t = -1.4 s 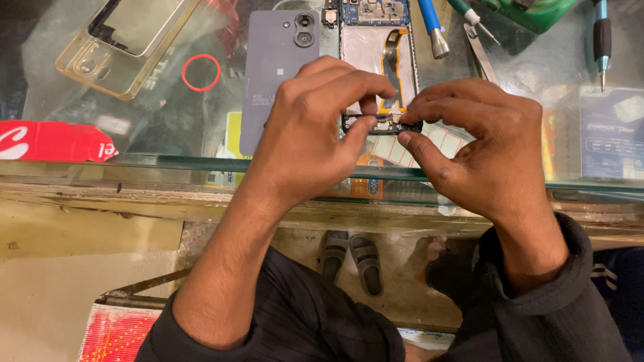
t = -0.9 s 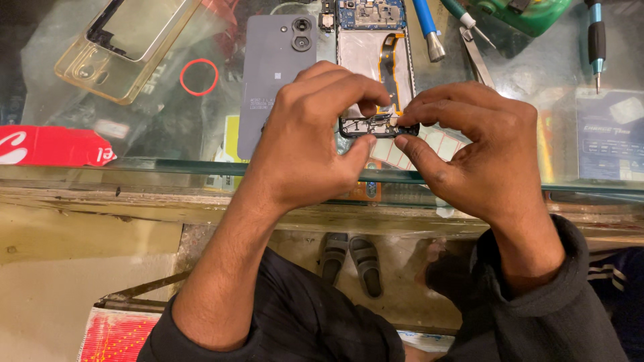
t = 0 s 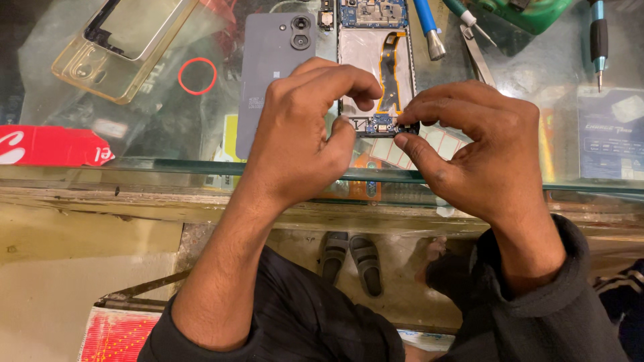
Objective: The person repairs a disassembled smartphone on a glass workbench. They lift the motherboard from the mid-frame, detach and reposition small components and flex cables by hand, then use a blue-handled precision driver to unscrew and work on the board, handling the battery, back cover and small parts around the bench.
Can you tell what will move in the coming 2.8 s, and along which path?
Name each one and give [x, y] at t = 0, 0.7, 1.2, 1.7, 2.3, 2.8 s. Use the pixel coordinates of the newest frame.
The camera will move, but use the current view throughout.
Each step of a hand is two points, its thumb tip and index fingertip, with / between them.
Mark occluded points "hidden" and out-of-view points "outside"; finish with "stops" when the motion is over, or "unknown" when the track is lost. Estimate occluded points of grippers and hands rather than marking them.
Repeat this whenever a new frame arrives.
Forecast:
opened smartphone mid-frame with flex cable: [375, 64] [375, 64] [375, 63] [378, 48] stops
small blue charging board: [383, 125] [380, 127] [384, 120] [400, 110] [391, 111] [386, 109]
left hand: [342, 119]/[369, 95] [349, 138]/[363, 116] [345, 125]/[346, 113] [379, 139]/[382, 117] [375, 116]/[379, 104] [363, 110]/[370, 79]
right hand: [403, 136]/[408, 115] [388, 142]/[389, 107] [398, 126]/[406, 116] [419, 112]/[429, 101] [405, 129]/[413, 110] [413, 112]/[417, 66]

